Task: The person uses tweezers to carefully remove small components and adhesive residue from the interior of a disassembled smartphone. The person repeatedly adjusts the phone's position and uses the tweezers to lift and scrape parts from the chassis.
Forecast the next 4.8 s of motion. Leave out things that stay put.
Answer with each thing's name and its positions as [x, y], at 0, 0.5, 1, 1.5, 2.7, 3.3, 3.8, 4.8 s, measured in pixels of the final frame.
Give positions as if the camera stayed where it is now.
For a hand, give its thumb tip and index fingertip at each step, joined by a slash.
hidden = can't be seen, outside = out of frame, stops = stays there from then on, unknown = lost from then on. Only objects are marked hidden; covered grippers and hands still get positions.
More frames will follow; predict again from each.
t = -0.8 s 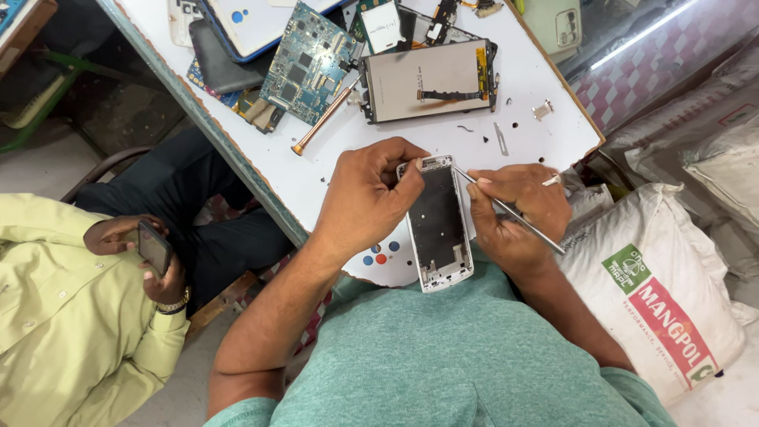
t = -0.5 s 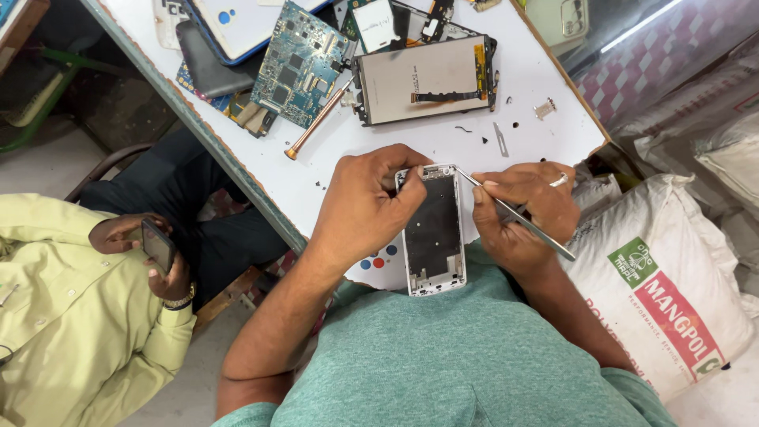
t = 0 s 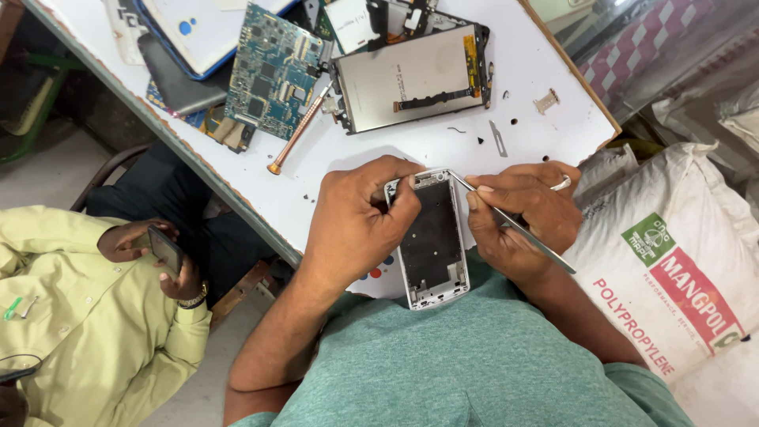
white smartphone chassis: [428, 238] [431, 238] [435, 244] [431, 208] [378, 223] [378, 223] [368, 222] [374, 219]
metal tweezers: [512, 222] [518, 227] [507, 236] [524, 239] [450, 213] [409, 241] [390, 243] [388, 242]
left hand: [412, 183]/[421, 174] [414, 181]/[422, 170] [422, 204]/[430, 179] [395, 190]/[397, 155] [280, 246]/[267, 264] [339, 286]/[275, 198] [350, 268]/[278, 178] [348, 263]/[291, 177]
right hand: [472, 190]/[486, 194] [473, 200]/[493, 201] [457, 209]/[475, 212] [478, 229]/[489, 194] [406, 201]/[400, 195] [380, 235]/[377, 210] [359, 235]/[352, 222] [352, 234]/[354, 226]

